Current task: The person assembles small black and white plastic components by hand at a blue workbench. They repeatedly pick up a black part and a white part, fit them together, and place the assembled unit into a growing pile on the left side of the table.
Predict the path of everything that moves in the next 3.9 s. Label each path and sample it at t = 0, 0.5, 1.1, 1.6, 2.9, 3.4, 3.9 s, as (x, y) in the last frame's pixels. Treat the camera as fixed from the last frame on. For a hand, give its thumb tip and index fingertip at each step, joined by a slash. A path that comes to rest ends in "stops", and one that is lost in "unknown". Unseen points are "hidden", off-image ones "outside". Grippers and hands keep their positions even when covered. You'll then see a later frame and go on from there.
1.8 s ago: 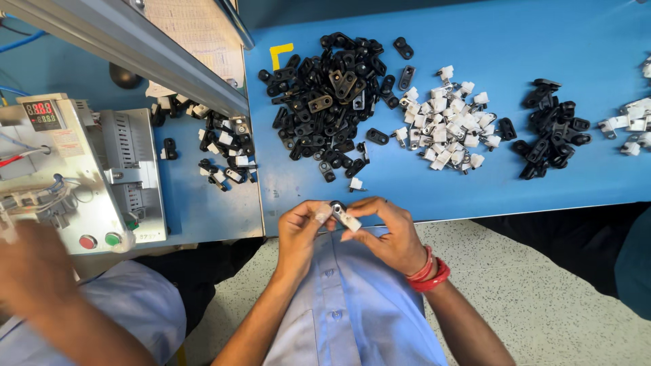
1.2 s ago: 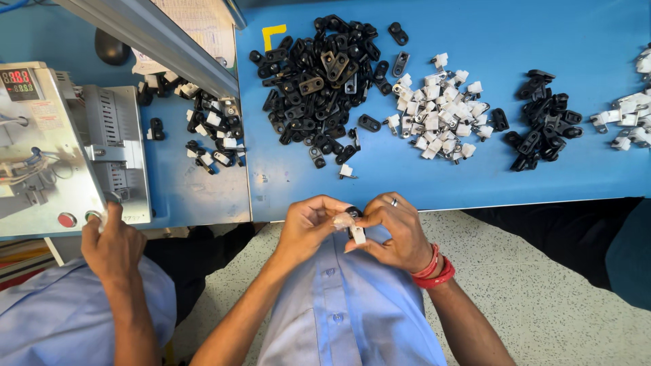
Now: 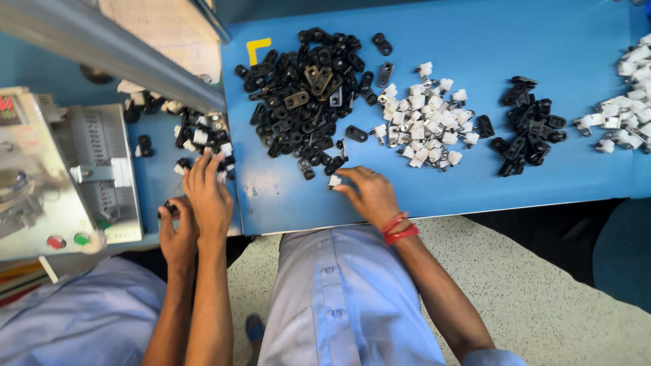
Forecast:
black and white assembled unit: (216, 163) (268, 164) stops
white plastic part with metal tab: (335, 181) (347, 197) (352, 201) (338, 222) (417, 198) (373, 226) (361, 222)
black oval plastic part: (334, 166) (340, 186) (349, 210) (339, 236) (420, 185) (384, 210) (363, 205)
left hand: (218, 181)/(220, 154) (336, 170)/(335, 159) (331, 207)/(336, 197) (324, 226)/(323, 218) (369, 189)/(375, 189) (356, 202)/(357, 203) (343, 208)/(356, 199)
right hand: (337, 186)/(340, 171) (342, 204)/(343, 192) (352, 207)/(352, 190) (345, 224)/(336, 209) (411, 200)/(426, 191) (355, 237)/(376, 215) (341, 239)/(368, 215)

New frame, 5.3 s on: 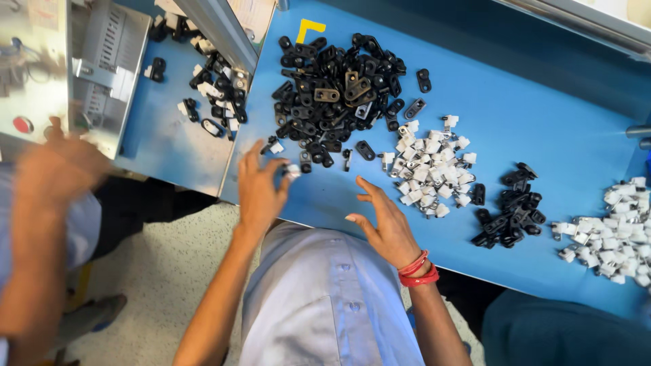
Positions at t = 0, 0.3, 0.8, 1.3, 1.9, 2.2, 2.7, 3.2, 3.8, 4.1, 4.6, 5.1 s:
black and white assembled unit: (273, 146) (222, 116) hidden hidden hidden hidden hidden hidden hidden hidden hidden hidden
white plastic part with metal tab: (293, 171) (202, 117) hidden hidden hidden hidden hidden hidden hidden hidden hidden hidden
black oval plastic part: (365, 150) (365, 150) (365, 150) (365, 165) (366, 187) (339, 211) (302, 223) (324, 193) (325, 213) (320, 216) (326, 221) (340, 218)
white plastic part with metal tab: hidden hidden hidden hidden (390, 192) (344, 201) (330, 202) (316, 203) (310, 219) (318, 225) (317, 238) (332, 233)
left hand: (287, 179)/(284, 163) (213, 125)/(207, 110) (248, 138)/(254, 117) (378, 161)/(376, 153) (367, 202)/(371, 168) (329, 202)/(332, 196) (295, 205)/(297, 209) (302, 206)/(309, 191) (298, 211)/(306, 209) (285, 204)/(300, 207) (312, 201)/(314, 209) (308, 218)/(328, 207)
right hand: (348, 218)/(361, 178) (356, 186)/(375, 167) (390, 175)/(401, 160) (392, 173)/(399, 159) (391, 199)/(391, 182) (349, 210)/(345, 193) (314, 221)/(298, 209) (316, 210)/(319, 190) (299, 218)/(321, 211) (303, 216)/(321, 214) (294, 251)/(318, 226) (308, 250)/(335, 225)

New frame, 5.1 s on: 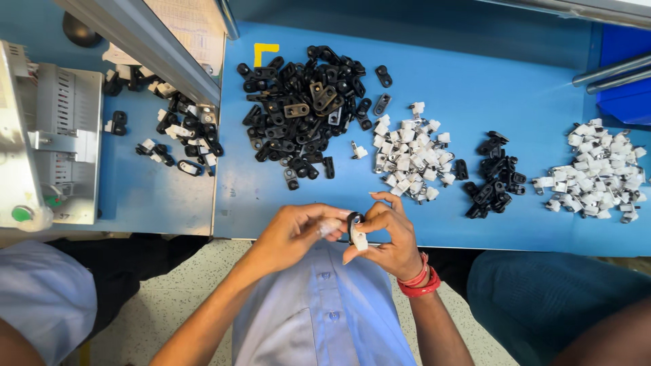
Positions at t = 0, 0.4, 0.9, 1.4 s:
black oval plastic part: (355, 224) (357, 219) (349, 208) (323, 205)
white plastic part with metal tab: (359, 238) (360, 233) (358, 218) (336, 209)
left hand: (330, 231)/(346, 216) (334, 230)/(349, 218) (327, 222)/(339, 200) (304, 189)/(321, 201)
right hand: (340, 261)/(360, 230) (339, 254)/(364, 223) (339, 231)/(356, 211) (333, 214)/(329, 196)

